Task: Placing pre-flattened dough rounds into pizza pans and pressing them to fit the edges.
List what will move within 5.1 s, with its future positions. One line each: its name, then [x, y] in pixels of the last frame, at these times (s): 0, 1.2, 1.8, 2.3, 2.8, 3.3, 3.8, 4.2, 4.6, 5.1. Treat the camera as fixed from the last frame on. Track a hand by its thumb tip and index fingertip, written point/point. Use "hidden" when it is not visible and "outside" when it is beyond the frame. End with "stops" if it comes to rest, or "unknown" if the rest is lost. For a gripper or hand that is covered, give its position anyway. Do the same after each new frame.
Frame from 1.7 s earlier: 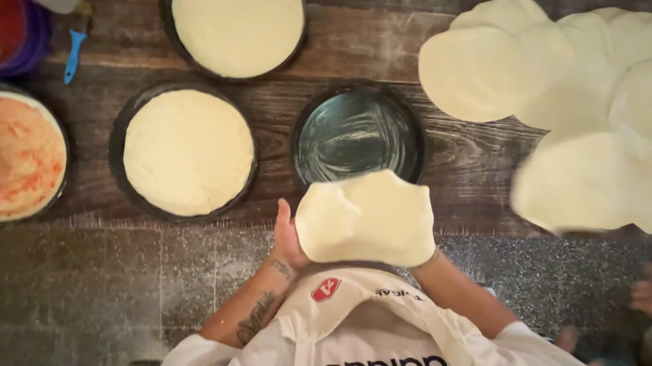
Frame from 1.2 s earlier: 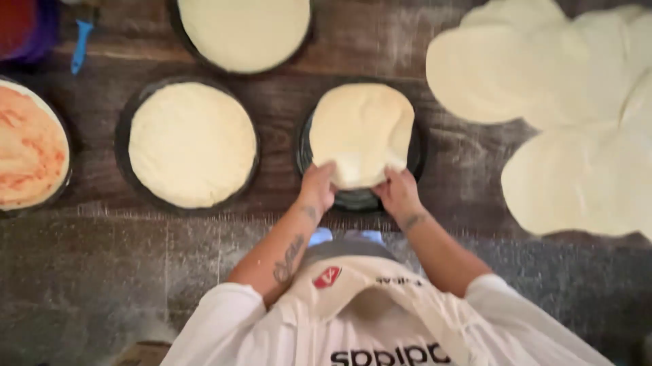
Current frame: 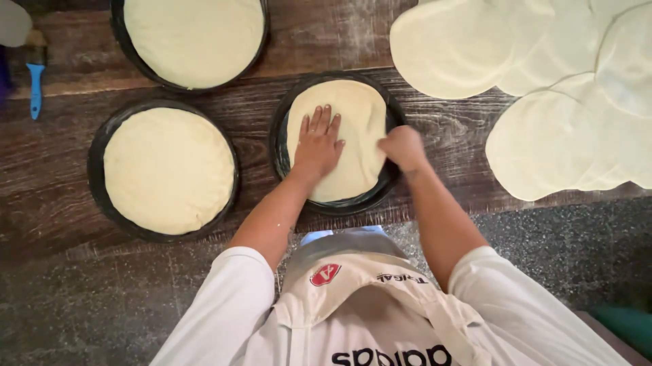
round black pizza pan: [338, 143] [343, 147] [336, 146] [338, 164] [333, 159] [323, 153] [325, 163] [326, 159] [288, 171] [289, 177]
flat dough round: [337, 139] [342, 147] [338, 146] [336, 162] [334, 160] [325, 152] [325, 161] [326, 155] [290, 171] [290, 177]
left hand: [343, 143]/[338, 117] [389, 151]/[377, 112] [386, 147]/[368, 114] [394, 171]/[385, 134] [382, 160]/[357, 123] [379, 154]/[362, 116] [374, 182]/[373, 142] [381, 169]/[376, 131] [345, 183]/[328, 155] [338, 161]/[312, 134]
right hand: [382, 144]/[389, 146] [401, 121]/[406, 134] [395, 156]/[401, 164] [397, 176]/[400, 189] [391, 171]/[396, 181] [380, 180]/[388, 188] [381, 178]/[383, 192] [383, 175]/[384, 189] [353, 194]/[361, 200] [358, 163]/[366, 173]

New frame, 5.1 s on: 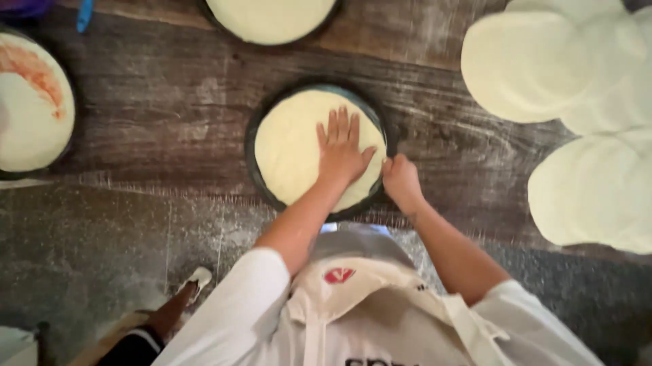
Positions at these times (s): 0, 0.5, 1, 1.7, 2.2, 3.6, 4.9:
round black pizza pan: [319, 148] [319, 145] [321, 140] [321, 140] [320, 135] [308, 137] [303, 137]
flat dough round: [319, 149] [320, 147] [323, 141] [321, 140] [320, 137] [304, 137] [303, 137]
left hand: [373, 145]/[353, 110] [361, 123]/[336, 87] [336, 128]/[308, 91] [385, 148]/[375, 109] [373, 173]/[381, 147] [239, 135]/[240, 127] [231, 141]/[234, 131]
right hand: [390, 153]/[394, 165] [387, 150]/[392, 159] [388, 153]/[393, 164] [390, 150]/[392, 164] [390, 149]/[390, 166] [257, 174]/[247, 150] [371, 101]/[381, 113]

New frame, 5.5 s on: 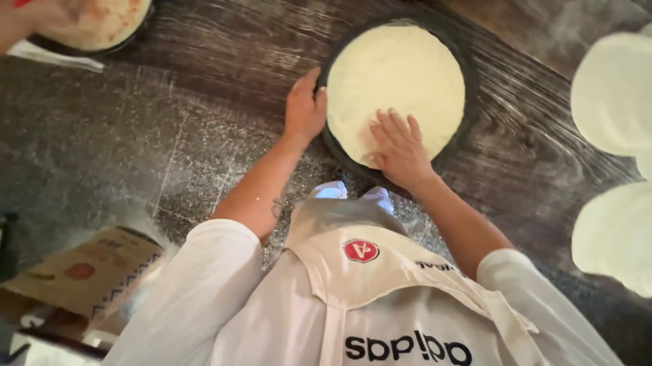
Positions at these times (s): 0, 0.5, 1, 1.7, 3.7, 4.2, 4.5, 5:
round black pizza pan: [397, 99] [398, 94] [399, 89] [399, 92] outside stops
flat dough round: [396, 98] [397, 94] [396, 89] [398, 92] outside stops
round black pizza pan: hidden hidden hidden hidden outside [447, 107] [463, 90] [463, 90]
right hand: [375, 153]/[373, 125] [349, 135]/[345, 103] [348, 145]/[335, 126] [355, 149]/[340, 141] [627, 66]/[616, 72] [484, 190]/[484, 187] [518, 261]/[526, 254] [605, 260]/[614, 253]

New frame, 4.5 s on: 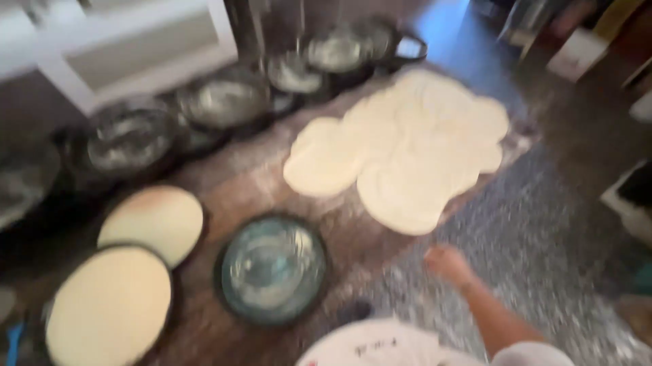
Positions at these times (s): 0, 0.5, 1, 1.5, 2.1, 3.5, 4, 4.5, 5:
round black pizza pan: [272, 269] [272, 269] [272, 269] [272, 269] [272, 269] [272, 269] [272, 269] [281, 273] [287, 275]
flat dough round: [401, 197] [401, 197] [400, 205] [397, 199] [428, 176] [266, 257] [273, 263] [279, 270] [282, 270]
right hand: [427, 266]/[423, 258] [439, 210]/[437, 202] [430, 221]/[438, 231] [410, 183]/[407, 181] [446, 167]/[425, 159] [303, 264]/[304, 260] [346, 248]/[346, 251] [321, 229]/[324, 232] [319, 231]/[324, 230]

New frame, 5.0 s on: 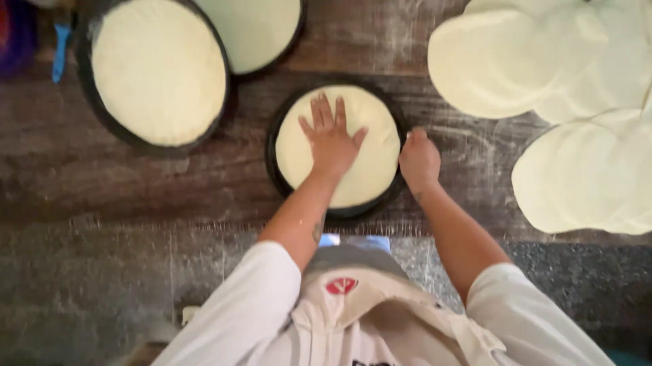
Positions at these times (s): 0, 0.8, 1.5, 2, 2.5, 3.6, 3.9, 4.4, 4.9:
round black pizza pan: [338, 147] [312, 162] [296, 165] [299, 166] [291, 158] [291, 166] [291, 166] [288, 164] [262, 174]
flat dough round: [337, 146] [312, 165] [292, 169] [294, 169] [290, 160] [295, 165] [294, 170] [291, 165] [263, 172]
left hand: [365, 129]/[338, 100] [357, 164]/[335, 127] [334, 146]/[308, 115] [299, 146]/[267, 120] [281, 172]/[245, 146] [278, 169]/[247, 141] [281, 169]/[248, 144] [273, 182]/[246, 159] [240, 239]/[256, 238]
right hand: [406, 130]/[411, 131] [369, 167]/[375, 176] [359, 147]/[370, 151] [358, 149]/[371, 154] [357, 145]/[369, 152] [281, 174]/[271, 137] [287, 157]/[289, 120] [308, 160]/[311, 127] [324, 168]/[335, 172]

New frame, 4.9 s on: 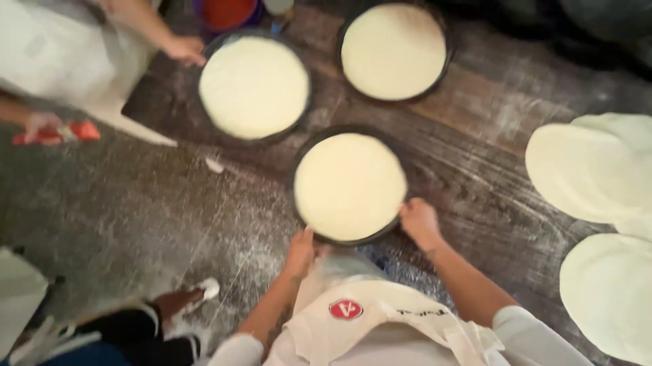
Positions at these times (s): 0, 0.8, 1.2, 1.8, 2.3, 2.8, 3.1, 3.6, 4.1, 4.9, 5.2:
round black pizza pan: [349, 186] [294, 133] stops
flat dough round: [349, 186] [294, 133] stops
round black pizza pan: hidden outside [440, 148] [442, 180] stops
flat dough round: [613, 293] [613, 293] [613, 293] [604, 289] [614, 306] [614, 294] outside outside [464, 234] [440, 183] [438, 188]
left hand: [308, 228]/[318, 236] [298, 170]/[300, 176] [359, 142]/[358, 138] [561, 271]/[560, 269] [649, 308]/outside [651, 277]/outside outside [583, 192]/[603, 207] [392, 184]/[432, 186] [393, 193]/[387, 178] [421, 155]/[421, 141]
right hand: [403, 203]/[409, 211] outside [445, 202]/[444, 210] [649, 350]/[646, 346] [628, 324]/[629, 328] [638, 304]/[639, 290] outside outside [505, 218]/[490, 201] [468, 231]/[477, 226] [473, 205]/[478, 196]

